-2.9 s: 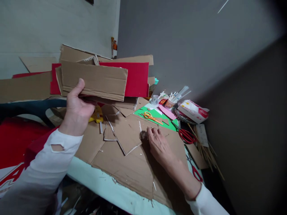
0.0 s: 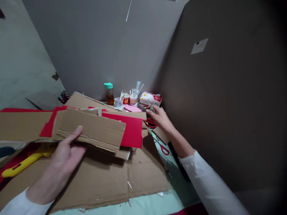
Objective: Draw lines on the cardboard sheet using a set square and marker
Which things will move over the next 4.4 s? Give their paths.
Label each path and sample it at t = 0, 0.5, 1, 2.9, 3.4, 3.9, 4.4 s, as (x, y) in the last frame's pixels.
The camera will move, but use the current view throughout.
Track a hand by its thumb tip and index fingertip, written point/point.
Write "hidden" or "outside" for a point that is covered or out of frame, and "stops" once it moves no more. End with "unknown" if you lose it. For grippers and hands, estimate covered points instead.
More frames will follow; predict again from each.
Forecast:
small rectangular cardboard sheet: hidden (119, 120) (126, 118) (117, 179) stops
clear plastic set square: hidden hidden (134, 150) (133, 164) (149, 151) (128, 210) (115, 197)
right hand: (142, 110)/(144, 109) (150, 117)/(151, 114) (141, 115)/(143, 112) (142, 157)/(135, 156) (152, 148)/(149, 152) (131, 200)/(125, 182) outside/(114, 174)

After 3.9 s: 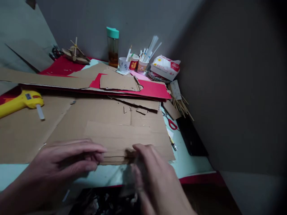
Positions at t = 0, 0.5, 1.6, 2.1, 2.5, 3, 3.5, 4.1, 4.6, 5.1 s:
clear plastic set square: (130, 173) (115, 159) (109, 143) (110, 142) (111, 143) (112, 143) (110, 142) (107, 141) (104, 142) (104, 142)
left hand: (98, 168)/(103, 149) (107, 142)/(100, 141) unknown
right hand: (135, 165)/(129, 147) (107, 180)/(116, 137) (124, 140)/(124, 135) (124, 140)/(127, 138) (131, 142)/(122, 145) (127, 150)/(120, 142) (127, 149)/(117, 139) (123, 151)/(115, 139) (120, 152)/(113, 138) (125, 161)/(121, 145)

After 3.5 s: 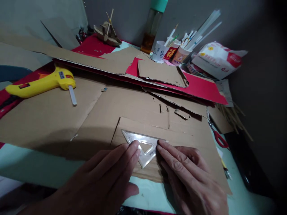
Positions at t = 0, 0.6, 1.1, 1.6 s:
clear plastic set square: (143, 146) (140, 144) (139, 145) (134, 143)
left hand: (133, 180)/(139, 155) (125, 172)/(135, 151) (127, 173)/(141, 154) (113, 176)/(131, 166)
right hand: (170, 163)/(157, 147) (163, 165)/(153, 146) (161, 167)/(153, 146) (170, 182)/(162, 157)

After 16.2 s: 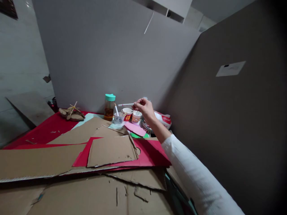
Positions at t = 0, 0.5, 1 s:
white marker with green tip: (127, 105) hidden outside

